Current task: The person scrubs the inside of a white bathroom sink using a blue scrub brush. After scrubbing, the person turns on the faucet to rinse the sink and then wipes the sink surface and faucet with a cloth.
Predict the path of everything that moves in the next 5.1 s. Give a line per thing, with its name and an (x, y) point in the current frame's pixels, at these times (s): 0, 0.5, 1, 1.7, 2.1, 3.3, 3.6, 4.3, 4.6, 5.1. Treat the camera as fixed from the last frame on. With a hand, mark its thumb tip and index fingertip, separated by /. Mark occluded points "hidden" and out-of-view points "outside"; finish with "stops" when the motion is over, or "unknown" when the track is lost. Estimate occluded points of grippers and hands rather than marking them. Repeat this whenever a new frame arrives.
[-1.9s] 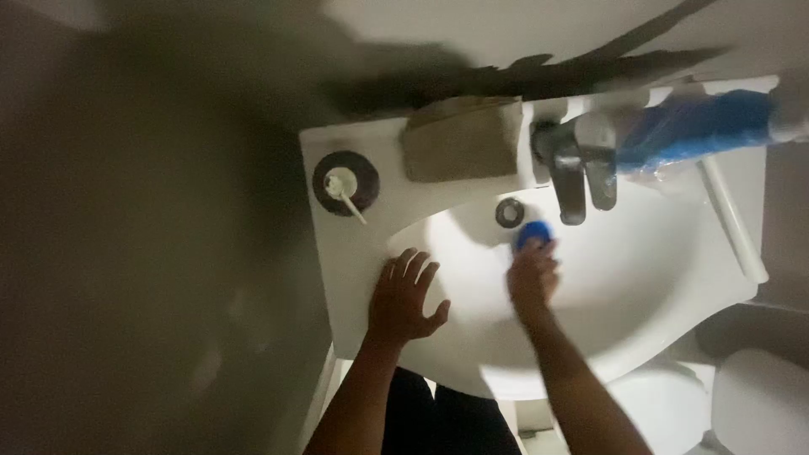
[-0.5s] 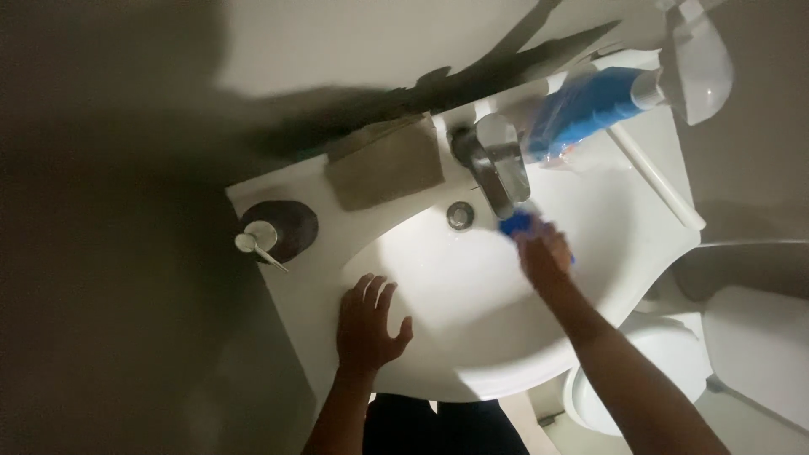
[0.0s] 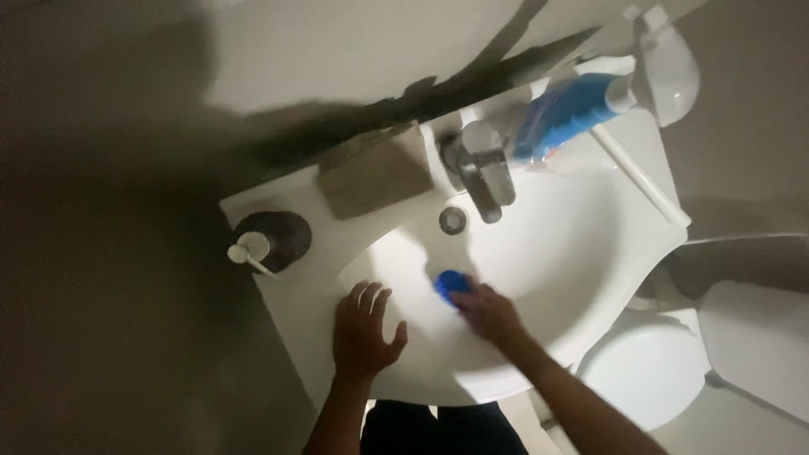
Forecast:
blue scrub brush: (456, 289) (465, 225) (479, 296) (525, 267) (453, 232) (550, 235) (557, 249) (610, 209) (578, 268) (569, 258)
left hand: (403, 322)/(387, 292) (400, 319)/(386, 289) (399, 318)/(384, 287) (393, 316)/(377, 290) (390, 317)/(376, 291) (388, 320)/(372, 294) (383, 316)/(367, 292) (389, 320)/(374, 312) (412, 326)/(398, 315) (414, 318)/(375, 341)
right hand: (461, 306)/(450, 294) (471, 246)/(466, 223) (483, 321)/(487, 293) (520, 287)/(529, 275) (432, 239)/(449, 223) (556, 253)/(544, 228) (553, 275)/(551, 245) (614, 235)/(609, 206) (587, 293)/(577, 267) (597, 281)/(560, 261)

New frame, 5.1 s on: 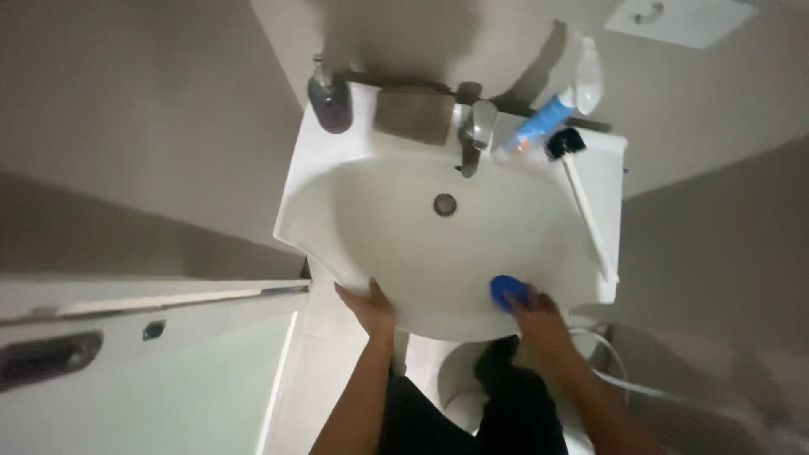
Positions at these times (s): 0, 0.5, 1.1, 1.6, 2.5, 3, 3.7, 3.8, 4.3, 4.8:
blue scrub brush: (511, 294) (449, 257) (438, 266) (441, 285) (462, 300) (474, 318) (492, 310) (459, 323) (550, 270) (495, 283)
left hand: (373, 281)/(336, 285) (380, 293)/(355, 285) (390, 289)/(375, 282) (410, 286)/(397, 279) (403, 295)/(396, 290) (413, 294)/(405, 283) (412, 284)/(406, 275) (412, 282)/(406, 275) (411, 292)/(413, 285) (414, 297)/(414, 287)
right hand: (526, 326)/(502, 292) (457, 275)/(443, 256) (449, 281)/(434, 266) (448, 297)/(432, 284) (473, 311)/(455, 295) (479, 330)/(461, 316) (498, 325)/(496, 317) (465, 338)/(461, 332) (550, 284)/(550, 274) (500, 298)/(496, 284)

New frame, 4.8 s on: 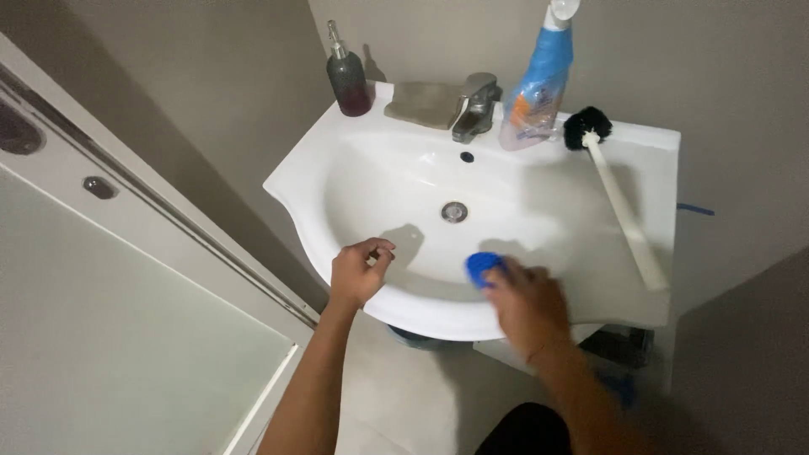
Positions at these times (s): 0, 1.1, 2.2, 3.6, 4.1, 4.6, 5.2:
blue scrub brush: (490, 272) (441, 279) (483, 284) (366, 225) (380, 215) (382, 235) (369, 226)
left hand: (384, 254)/(391, 250) (393, 265)/(393, 257) (394, 259)/(388, 261) (322, 243)/(298, 229) (309, 244)/(294, 228) (317, 249)/(310, 231) (318, 242)/(307, 226)
right hand: (493, 292)/(491, 274) (439, 306)/(420, 275) (478, 289)/(459, 277) (360, 233)/(351, 211) (373, 223)/(365, 196) (382, 247)/(371, 222) (371, 242)/(351, 215)

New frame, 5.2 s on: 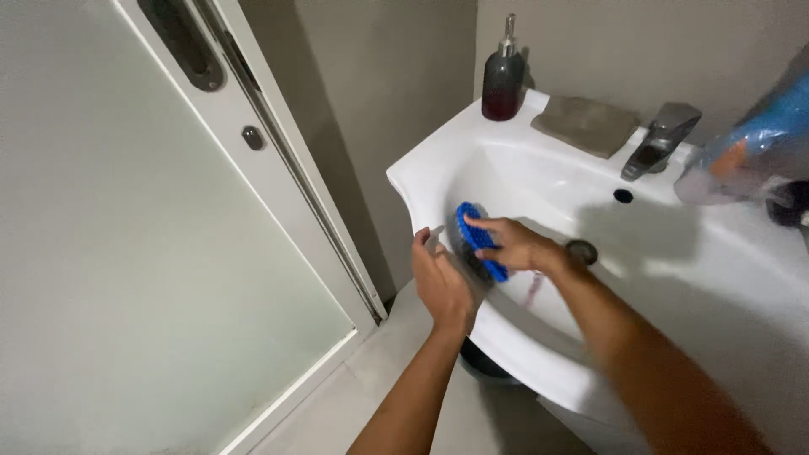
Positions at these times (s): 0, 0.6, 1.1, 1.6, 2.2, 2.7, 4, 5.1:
blue scrub brush: (480, 243) (473, 241) (487, 238) (492, 260) (486, 214) (496, 228) (509, 238) (624, 334)
right hand: (479, 260)/(463, 225) (467, 251)/(451, 214) (473, 241)/(481, 212) (496, 275)/(476, 239) (475, 223)/(478, 193) (491, 243)/(487, 210) (504, 253)/(500, 219) (652, 362)/(611, 335)

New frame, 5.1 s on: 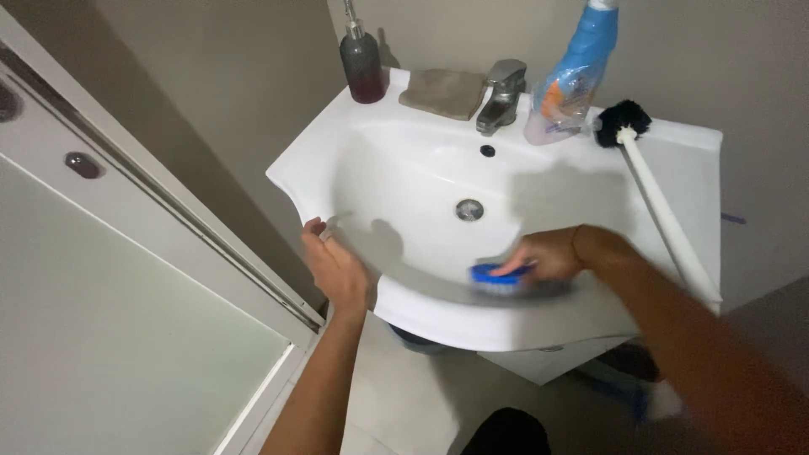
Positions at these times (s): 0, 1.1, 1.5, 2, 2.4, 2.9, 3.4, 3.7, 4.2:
blue scrub brush: (503, 276) (454, 291) (521, 300) (451, 316) (541, 291) (451, 247) (420, 246) (423, 257) (422, 267)
left hand: (327, 238)/(322, 220) (329, 234)/(322, 219) (326, 229)/(317, 218) (343, 222)/(335, 217) (354, 231)/(340, 217) (336, 227)/(329, 214) stops
right hand: (527, 293)/(495, 279) (466, 319)/(437, 295) (535, 339)/(510, 319) (456, 359)/(441, 338) (552, 318)/(530, 299) (457, 245)/(456, 240) (408, 247)/(408, 233) (420, 267)/(408, 249) (424, 275)/(406, 259)

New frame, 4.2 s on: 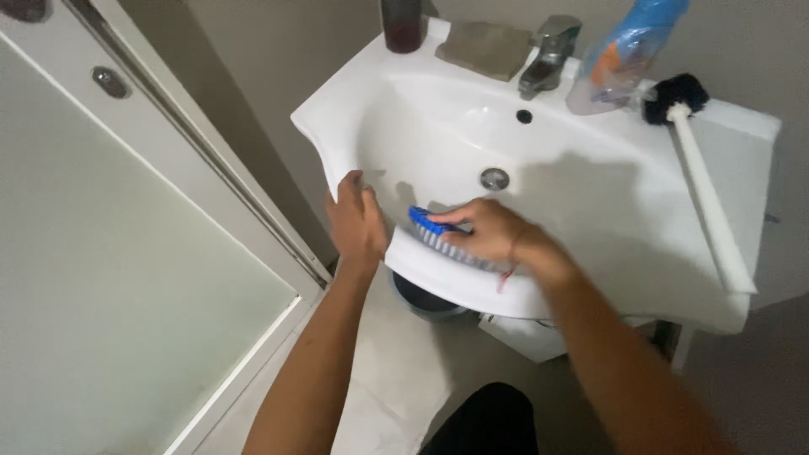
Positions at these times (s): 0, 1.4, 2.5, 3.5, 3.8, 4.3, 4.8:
blue scrub brush: (449, 238) (446, 275) (602, 281) (456, 296) (611, 262) (434, 295) (485, 271)
right hand: (450, 245)/(432, 227) (442, 304)/(437, 291) (591, 314)/(599, 280) (449, 331)/(443, 301) (601, 290)/(602, 256) (434, 334)/(417, 301) (475, 306)/(462, 280)

